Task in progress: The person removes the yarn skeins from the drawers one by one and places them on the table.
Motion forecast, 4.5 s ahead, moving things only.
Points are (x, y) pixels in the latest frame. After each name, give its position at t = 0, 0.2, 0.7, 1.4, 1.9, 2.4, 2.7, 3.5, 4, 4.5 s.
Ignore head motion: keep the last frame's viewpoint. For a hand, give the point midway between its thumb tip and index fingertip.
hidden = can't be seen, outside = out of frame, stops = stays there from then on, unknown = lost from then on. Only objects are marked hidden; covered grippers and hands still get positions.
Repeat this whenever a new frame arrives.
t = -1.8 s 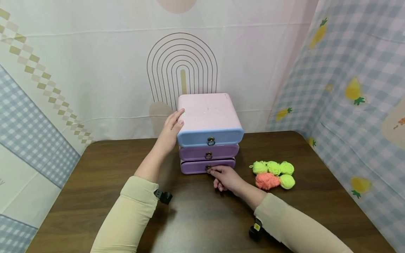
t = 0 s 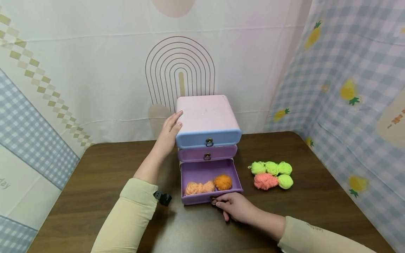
orange yarn skein: (223, 183) (223, 183) (223, 183) (223, 183) (223, 183) (223, 183) (223, 183) (222, 182) (223, 180) (223, 173)
right hand: (216, 203) (216, 204) (220, 205) (225, 193) (225, 180) (223, 178) (223, 179) (224, 184) (223, 183) (223, 175)

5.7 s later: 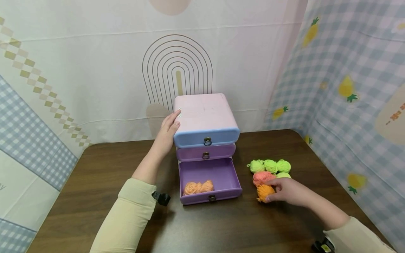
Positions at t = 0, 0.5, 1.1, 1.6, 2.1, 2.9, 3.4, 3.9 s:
right hand: (263, 192) (266, 193) (268, 189) (258, 179) (213, 177) (198, 183) (200, 188) (200, 188)

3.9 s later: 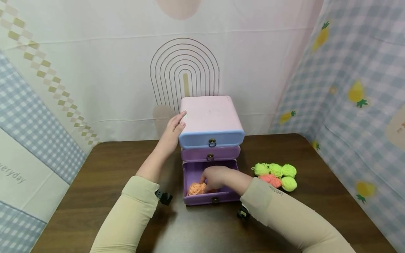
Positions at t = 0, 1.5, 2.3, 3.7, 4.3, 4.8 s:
peach yarn skein: (200, 188) (238, 179) (289, 191) (294, 198) stops
right hand: (204, 189) (242, 179) (290, 193) (295, 195) stops

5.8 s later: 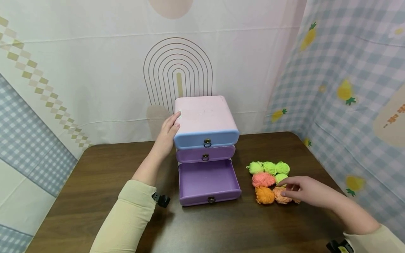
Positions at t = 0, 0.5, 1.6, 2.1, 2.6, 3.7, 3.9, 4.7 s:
purple drawer with ring pull: (208, 184) (208, 184) (208, 184) (208, 184) (207, 185) (207, 179) (206, 177) (205, 167)
right hand: (279, 190) (254, 197) (217, 208) (214, 208) (211, 205) (211, 193) (210, 189) (208, 174)

